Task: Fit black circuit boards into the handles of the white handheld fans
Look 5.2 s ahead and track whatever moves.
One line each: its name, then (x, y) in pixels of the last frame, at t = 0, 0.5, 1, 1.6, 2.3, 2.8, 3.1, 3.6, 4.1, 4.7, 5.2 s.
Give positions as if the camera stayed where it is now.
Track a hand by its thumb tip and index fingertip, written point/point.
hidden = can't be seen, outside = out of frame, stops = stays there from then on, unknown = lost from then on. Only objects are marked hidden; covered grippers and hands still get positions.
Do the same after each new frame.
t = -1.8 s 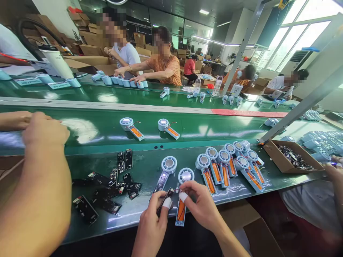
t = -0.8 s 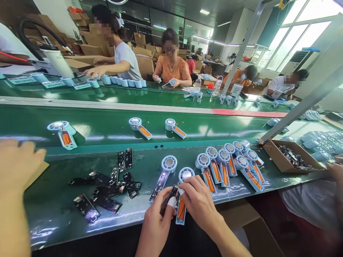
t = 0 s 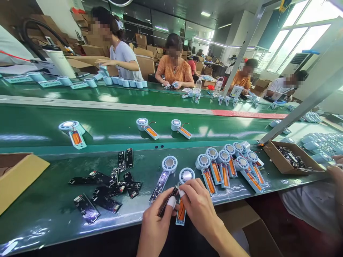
pale blue handheld fan with orange battery: (184, 191) (183, 193) (183, 192) (184, 193) (184, 193) (182, 191) (183, 191) (183, 193) (183, 193) (181, 198) (175, 194)
black circuit board: (169, 199) (170, 199) (167, 199) (170, 196) (170, 199) (168, 203) (167, 205) (171, 200) (175, 194) (189, 196) (196, 189)
left hand: (172, 200)/(174, 190) (171, 200)/(178, 193) (167, 202)/(172, 186) (166, 203)/(175, 188) (169, 202)/(176, 191) (170, 207)/(178, 193) (168, 203)/(178, 194) (168, 202)/(182, 197) (169, 202)/(179, 189) (189, 199)/(191, 196) (178, 191)/(178, 183)
right hand: (186, 190)/(177, 192) (181, 190)/(174, 191) (186, 199)/(177, 201) (182, 190)/(178, 193) (184, 194)/(179, 196) (183, 191)/(180, 204) (181, 191)/(179, 201) (179, 197)/(173, 198) (178, 196)/(173, 194) (186, 200)/(186, 196) (189, 192)/(190, 178)

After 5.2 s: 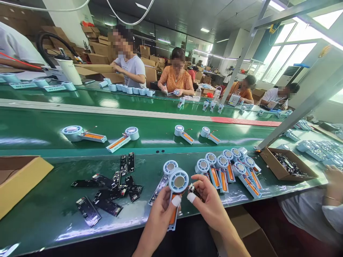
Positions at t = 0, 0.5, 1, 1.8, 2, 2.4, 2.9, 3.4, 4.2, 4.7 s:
pale blue handheld fan with orange battery: (176, 197) (175, 197) (175, 198) (171, 197) (171, 197) (170, 199) (172, 192) (173, 192) (186, 192) (187, 177)
black circuit board: (196, 193) (182, 218) (186, 212) (184, 205) (182, 202) (178, 206) (175, 198) (177, 206) (184, 203) (187, 182)
left hand: (179, 194)/(178, 187) (179, 194)/(177, 186) (175, 199)/(175, 188) (176, 194)/(175, 187) (172, 192)/(176, 187) (173, 192)/(176, 186) (170, 194)/(168, 185) (168, 192)/(168, 183) (181, 189)/(182, 184) (157, 187)/(162, 186)
right hand: (189, 196)/(190, 181) (175, 229)/(178, 231) (180, 195)/(181, 216) (188, 215)/(185, 197) (191, 213)/(186, 194) (187, 217)/(181, 198) (183, 207)/(180, 185) (180, 221)/(179, 186) (179, 218)/(185, 186) (193, 192)/(190, 176)

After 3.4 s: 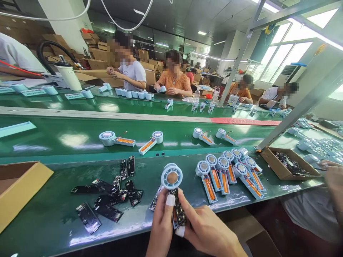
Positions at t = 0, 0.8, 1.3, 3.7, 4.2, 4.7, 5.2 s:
pale blue handheld fan with orange battery: (174, 196) (190, 194) (188, 180) (214, 132) stops
pale blue handheld fan with circuit board: (160, 191) (160, 191) (165, 183) (209, 134) stops
black circuit board: (178, 210) (185, 206) (188, 185) hidden hidden hidden hidden
pale blue handheld fan with orange battery: (116, 140) (116, 140) (116, 140) (176, 183) (178, 183) (173, 184) (175, 182)
pale blue handheld fan with orange battery: (152, 142) (152, 142) (152, 142) (186, 178) (188, 178) (187, 177) (187, 181)
black circuit board: (131, 166) (131, 166) (131, 166) hidden (123, 156) (152, 203) (169, 204)
left hand: (169, 196)/(168, 187) (181, 192)/(183, 187) (157, 191)/(163, 189) (140, 154)/(135, 158) (119, 154)/(127, 152) (159, 196)/(160, 194) (179, 201)/(177, 198)
right hand: (182, 225)/(180, 189) (180, 222)/(186, 188) (194, 195)/(191, 179) (174, 196)/(177, 185) (182, 206)/(177, 200) (180, 202)/(173, 194) (178, 208)/(175, 212)

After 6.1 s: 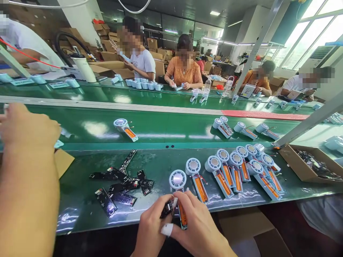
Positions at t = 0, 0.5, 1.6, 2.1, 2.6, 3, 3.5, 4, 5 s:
black circuit board: (168, 208) (162, 206) (164, 203) (165, 206) (164, 205) (163, 205) (164, 203) (158, 207) (164, 204)
left hand: (171, 205)/(175, 200) (171, 203)/(174, 195) (168, 202)/(169, 216) (163, 208)/(169, 215) (163, 209)/(168, 202) (159, 212)/(163, 199) (160, 208)/(165, 203) (165, 205)/(168, 204) (164, 214)/(164, 204)
right hand: (170, 221)/(170, 198) (187, 204)/(171, 193) (174, 199)/(170, 204) (176, 198)/(168, 200) (188, 198)/(183, 191) (181, 189)/(174, 178) (176, 200)/(164, 200) (174, 203)/(164, 206) (172, 199)/(171, 208)

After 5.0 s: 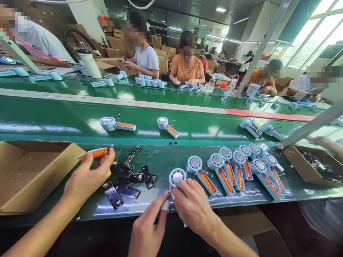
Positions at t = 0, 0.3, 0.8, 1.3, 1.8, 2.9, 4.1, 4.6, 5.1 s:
pale blue handheld fan with orange battery: (179, 190) (181, 193) (181, 196) (180, 196) (179, 197) (179, 193) (170, 198) (170, 196) (170, 203)
black circuit board: (168, 198) (162, 204) (162, 204) (167, 201) (172, 205) (165, 200) (163, 189) (158, 194) (160, 200)
left hand: (168, 207)/(167, 198) (165, 206)/(166, 198) (161, 204)/(163, 193) (167, 208)/(172, 193) (175, 203)/(179, 189) (162, 205)/(171, 194) (163, 186)/(167, 182) (159, 199)/(171, 190) (166, 195)/(173, 195)
right hand: (176, 193)/(174, 201) (178, 193)/(169, 192) (189, 189)/(180, 187) (188, 197)/(180, 198) (185, 190)/(182, 198) (185, 194)/(174, 188) (172, 193)/(171, 197) (172, 192)/(168, 192) (171, 193)/(170, 195)

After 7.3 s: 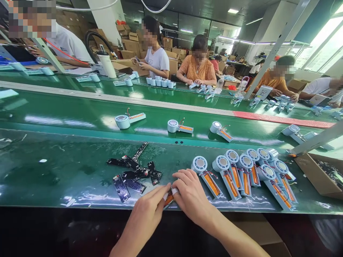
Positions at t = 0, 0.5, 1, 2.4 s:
pale blue handheld fan with orange battery: (171, 196) (172, 195) (173, 194) (184, 201)
left hand: (162, 194)/(174, 187) (162, 193)/(178, 187) (162, 193)/(175, 186) (189, 200)/(191, 191)
right hand: (175, 187)/(171, 190) (180, 187)/(172, 187) (180, 186)/(173, 184) (199, 198)/(202, 200)

